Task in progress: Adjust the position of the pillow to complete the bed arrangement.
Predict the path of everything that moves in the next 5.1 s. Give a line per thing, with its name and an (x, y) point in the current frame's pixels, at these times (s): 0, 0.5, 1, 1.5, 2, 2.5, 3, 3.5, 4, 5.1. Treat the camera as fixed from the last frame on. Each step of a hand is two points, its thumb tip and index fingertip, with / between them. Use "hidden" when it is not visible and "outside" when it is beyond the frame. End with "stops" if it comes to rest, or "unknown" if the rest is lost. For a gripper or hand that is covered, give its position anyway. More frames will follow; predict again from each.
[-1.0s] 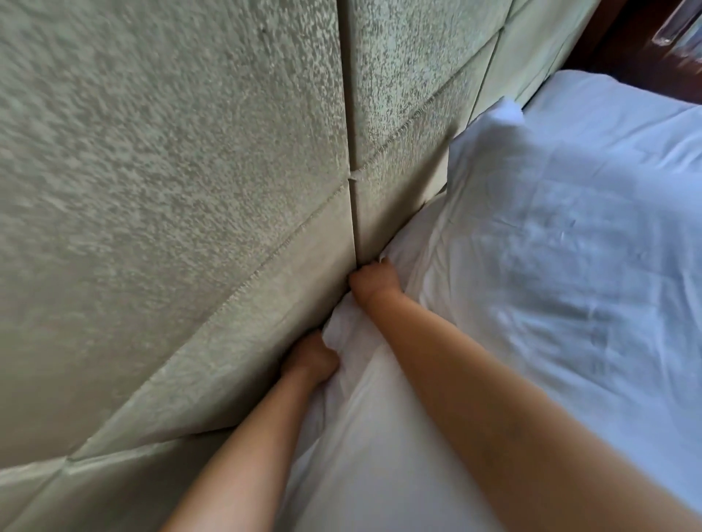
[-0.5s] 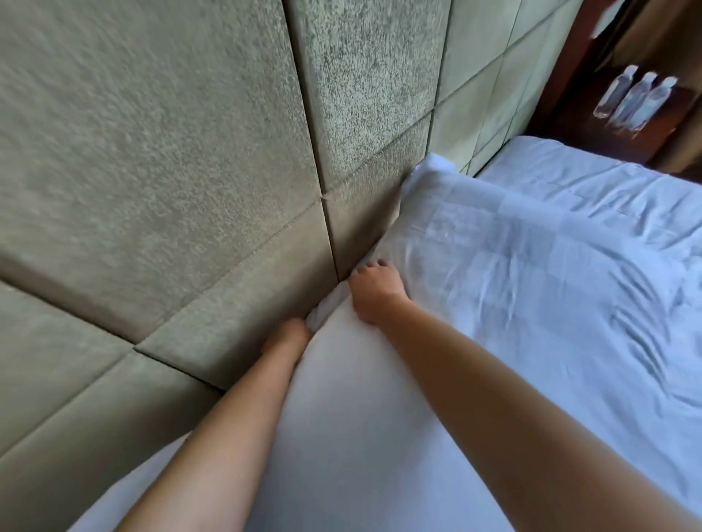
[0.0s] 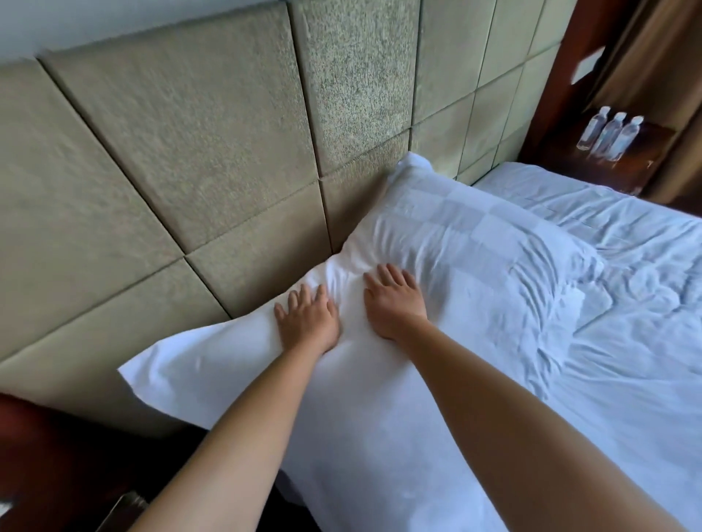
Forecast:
white checkered pillow: (400, 313) (388, 308) (382, 314) (399, 323) (396, 337) (396, 345) (398, 333) (375, 307) (377, 307) (397, 329)
left hand: (328, 295)/(321, 282) (324, 311)/(314, 288) (333, 317)/(322, 296) (426, 485)/(408, 435) outside/(424, 517) outside (385, 490)/(334, 495) (346, 393)/(302, 379) (340, 393)/(327, 381) (350, 483)/(302, 515)
right hand: (369, 285)/(367, 268) (377, 298)/(390, 270) (384, 317)/(392, 289) (472, 445)/(484, 436) (449, 479)/(443, 493) (467, 507)/(478, 516) (483, 420)/(467, 426) (452, 338)/(458, 343) (460, 364)/(465, 351) (536, 401)/(517, 416)

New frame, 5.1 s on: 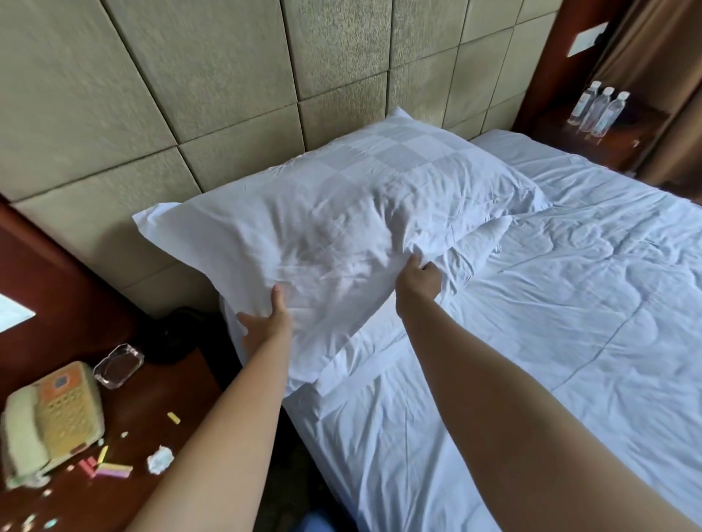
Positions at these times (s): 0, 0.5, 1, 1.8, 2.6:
plain white pillow: (389, 318) (389, 318) (401, 303) (407, 306) (390, 330)
left hand: (272, 288)/(240, 317) (302, 390)/(290, 384) (330, 377)/(316, 380) (304, 393)/(301, 384) (288, 384)/(298, 391)
right hand: (417, 251)/(407, 268) (365, 287)/(364, 292) (385, 329)/(385, 343) (403, 351)/(396, 354) (402, 303)/(402, 315)

